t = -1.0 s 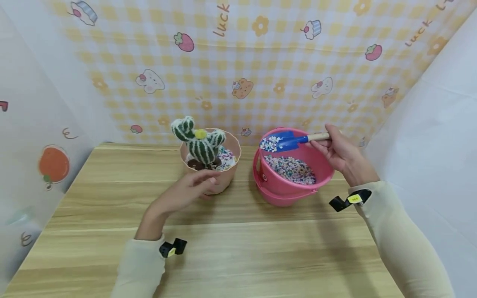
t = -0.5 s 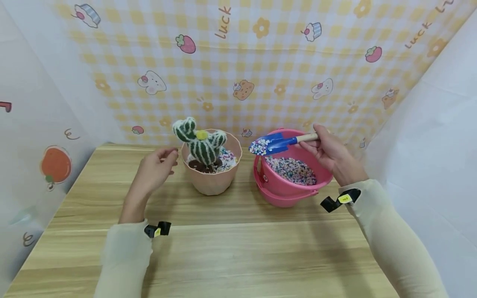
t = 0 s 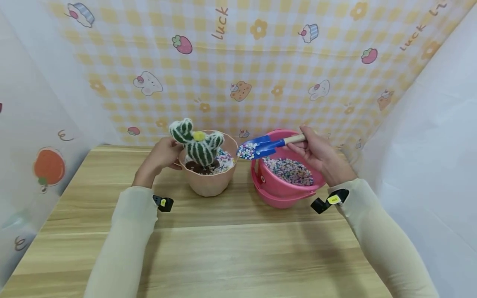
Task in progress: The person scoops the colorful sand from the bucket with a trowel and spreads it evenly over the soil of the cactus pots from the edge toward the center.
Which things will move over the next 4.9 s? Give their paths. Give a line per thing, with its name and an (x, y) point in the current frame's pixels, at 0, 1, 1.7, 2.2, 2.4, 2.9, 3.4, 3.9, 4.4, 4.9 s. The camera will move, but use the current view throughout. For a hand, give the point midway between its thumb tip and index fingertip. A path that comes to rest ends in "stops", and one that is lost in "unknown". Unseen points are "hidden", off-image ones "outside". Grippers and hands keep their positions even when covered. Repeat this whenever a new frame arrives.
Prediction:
blue trowel with wooden handle: (268, 147) (253, 151) (244, 154) (240, 151) (239, 149) (236, 153) (232, 155) (281, 129) (292, 157) (289, 158)
right hand: (294, 129) (277, 133) (267, 134) (264, 132) (264, 132) (260, 131) (252, 130) (307, 104) (299, 127) (292, 138)

